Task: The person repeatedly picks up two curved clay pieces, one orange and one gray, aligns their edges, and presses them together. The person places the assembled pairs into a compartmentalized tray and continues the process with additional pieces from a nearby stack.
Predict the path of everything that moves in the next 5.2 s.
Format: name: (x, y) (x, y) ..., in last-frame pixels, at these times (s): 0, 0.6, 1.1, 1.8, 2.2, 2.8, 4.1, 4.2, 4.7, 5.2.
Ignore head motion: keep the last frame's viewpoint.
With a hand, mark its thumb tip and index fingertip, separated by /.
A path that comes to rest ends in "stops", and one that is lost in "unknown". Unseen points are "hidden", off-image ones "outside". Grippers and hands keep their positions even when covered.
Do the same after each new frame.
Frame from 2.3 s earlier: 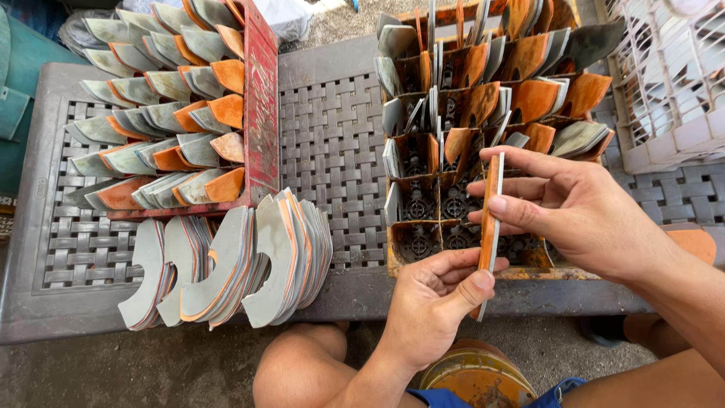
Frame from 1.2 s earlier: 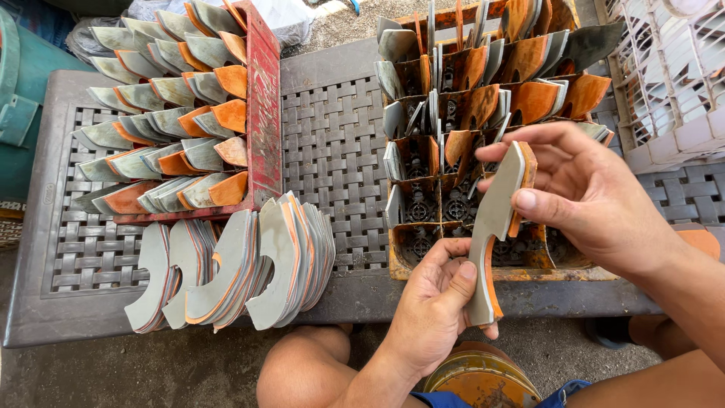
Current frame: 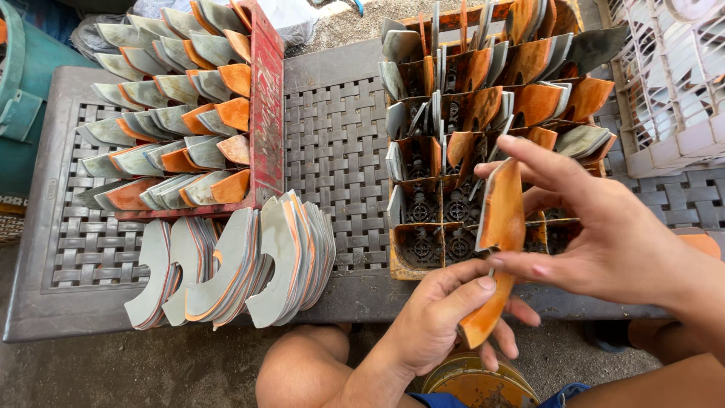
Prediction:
gray and orange curved clay pair: (498, 247) (503, 255) (497, 259) (498, 256) (505, 252) (507, 233) (505, 245) (506, 244) (511, 263) (527, 275)
left hand: (485, 278)/(519, 280) (500, 282)/(523, 281) (499, 282)/(509, 276) (500, 289)/(521, 282) (468, 261)/(523, 280) (485, 286)/(492, 274) (498, 287)/(491, 246) (499, 292)/(495, 250) (517, 312)/(520, 301) (514, 324)/(519, 308)
right hand: (503, 266)/(503, 136) (504, 272)/(497, 171) (504, 266)/(487, 177) (503, 256)/(480, 157) (497, 251)/(490, 151) (514, 191)/(515, 192) (507, 260)/(504, 217) (497, 255)/(497, 211) (517, 243)/(502, 235) (505, 243)/(504, 229)

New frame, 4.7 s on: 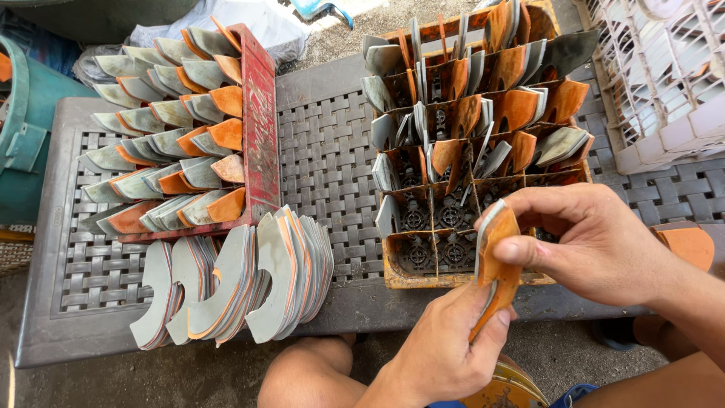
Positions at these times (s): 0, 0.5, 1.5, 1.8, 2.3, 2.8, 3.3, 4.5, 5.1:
gray and orange curved clay pair: (497, 270) (514, 281) (501, 270) (491, 251) (486, 254) (473, 273) (365, 250) (531, 249) (354, 251)
left hand: (506, 318)/(509, 306) (504, 330)/(510, 313) (503, 316)/(507, 301) (481, 289)/(485, 285) (480, 284)/(477, 289) (464, 269)/(510, 284) (349, 263)/(403, 249) (393, 241)/(376, 199) (364, 267)/(342, 241)
right hand: (500, 251)/(487, 242) (489, 250)/(490, 236) (495, 225)/(509, 213) (503, 224)/(501, 212) (498, 224)/(497, 219) (494, 222)/(487, 210) (492, 211)/(499, 204) (550, 251)/(516, 192) (410, 294)/(380, 201)

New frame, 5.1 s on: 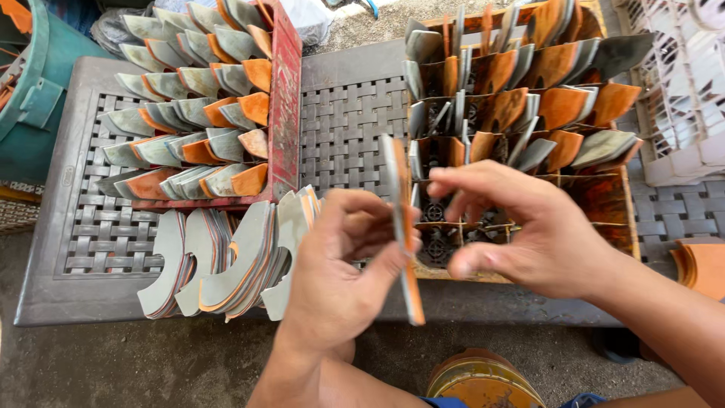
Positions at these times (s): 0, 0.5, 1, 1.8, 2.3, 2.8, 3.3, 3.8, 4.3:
gray and orange curved clay pair: (403, 227) (375, 206) (410, 203) (534, 260) (538, 263) (539, 267) (537, 270) (557, 291) (566, 286)
gray curved clay piece: (423, 205) (424, 209) (513, 184) (552, 261) (551, 265) (553, 268) (547, 271) (568, 291) (588, 280)
left hand: (413, 244)/(391, 216) (373, 233)/(350, 198) (406, 227)/(390, 189) (542, 271)/(520, 238) (545, 276)/(524, 243) (550, 282)/(526, 245) (544, 279)/(522, 245) (556, 319)/(538, 277) (561, 320)/(570, 303)
right hand: (458, 276)/(435, 179) (426, 231)/(420, 187) (542, 207)/(536, 136) (563, 238)/(538, 201) (562, 248)/(538, 206) (564, 240)/(536, 204) (562, 282)/(549, 168) (565, 303)/(572, 190) (575, 309)/(576, 200)

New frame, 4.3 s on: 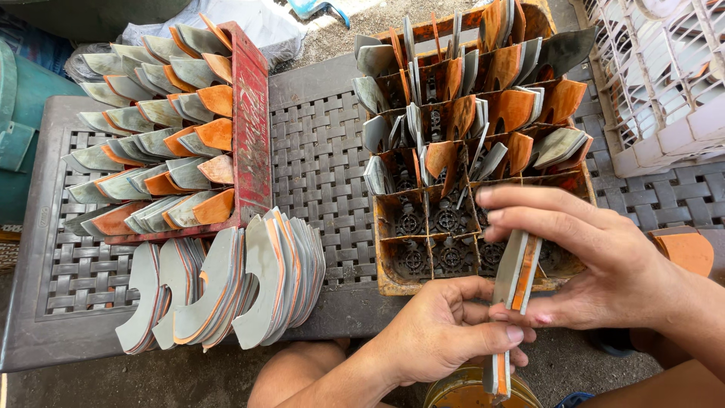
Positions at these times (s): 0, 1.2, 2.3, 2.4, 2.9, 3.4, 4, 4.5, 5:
gray and orange curved clay pair: (510, 297) (514, 289) (567, 296) (574, 305) (549, 282) (521, 289) (530, 314) (505, 308) hidden
gray curved clay piece: (529, 289) (529, 286) (596, 291) (610, 296) (521, 281) (486, 315) (566, 302) (516, 315) hidden
left hand: (511, 330)/(525, 310) (521, 331)/(535, 313) (534, 373)/(551, 349) (543, 377)/(552, 357) (541, 344)/(543, 304) (546, 324)/(537, 353) (475, 276)/(516, 322) (450, 265)/(502, 323) (486, 371)/(470, 351)
right hand: (514, 322)/(500, 214) (508, 305)/(489, 215) (614, 148)/(570, 246) (615, 162)/(578, 262) (671, 138)/(576, 238) (570, 170)/(544, 262) (614, 210)/(561, 291) (543, 313)/(516, 289) (587, 202)/(590, 188)

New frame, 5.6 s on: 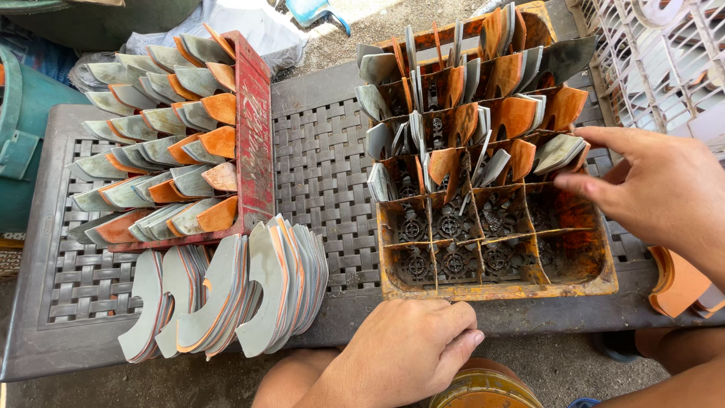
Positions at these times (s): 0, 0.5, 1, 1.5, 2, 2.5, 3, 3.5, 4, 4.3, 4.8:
orange curved clay piece: (580, 159) (627, 147) (525, 330) (504, 301) (509, 306) (478, 297) (520, 351) (529, 273) (515, 314) (523, 316) (537, 309)
gray curved clay piece: (557, 153) (557, 153) (557, 153) (551, 160) (562, 166) (643, 186) (481, 307) (468, 313) (486, 303) (494, 304) (516, 304)
left hand: (476, 340)/(460, 340) (480, 337)/(463, 327) (501, 347)/(499, 282) (477, 312)/(474, 264) (478, 320)/(478, 273) (484, 318)/(490, 285) (518, 361)/(529, 312) (491, 303)/(501, 247) (498, 310)/(479, 252) (509, 317)/(489, 260) (516, 322)/(505, 267)
right hand: (573, 189)/(587, 134) (623, 186)/(604, 149) (538, 372)/(532, 274) (547, 181)/(574, 143) (573, 178)/(551, 150) (654, 174)/(651, 150) (567, 255)/(514, 231) (557, 285)/(529, 224) (516, 285)/(498, 246) (520, 286)/(501, 244) (527, 266)/(512, 226)

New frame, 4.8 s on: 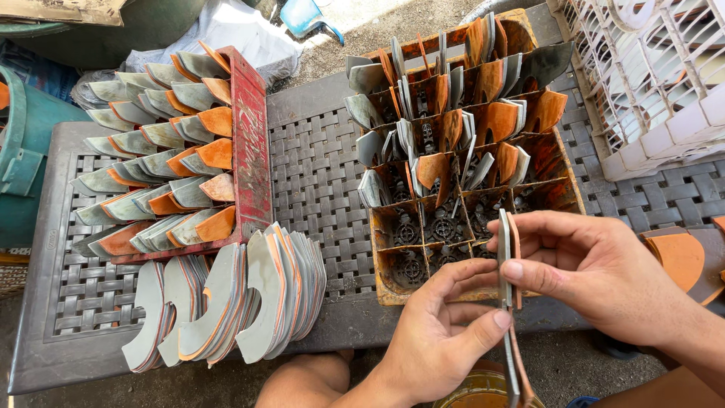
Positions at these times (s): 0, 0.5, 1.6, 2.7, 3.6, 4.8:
orange curved clay piece: (517, 306) (509, 296) (511, 280) (511, 293) (508, 288) (523, 303)
gray curved clay piece: (504, 304) (500, 296) (500, 280) (505, 291) (502, 288) (518, 303)
left hand: (504, 321)/(494, 267) (497, 316)/(491, 273) (499, 306)/(497, 293) (511, 321)/(522, 315) (512, 319)/(518, 314) (522, 330)/(532, 327)
right hand: (514, 266)/(499, 228) (510, 300)/(494, 193) (510, 265)/(484, 224) (502, 289)/(482, 204) (501, 267)/(485, 190) (528, 246)/(511, 248)

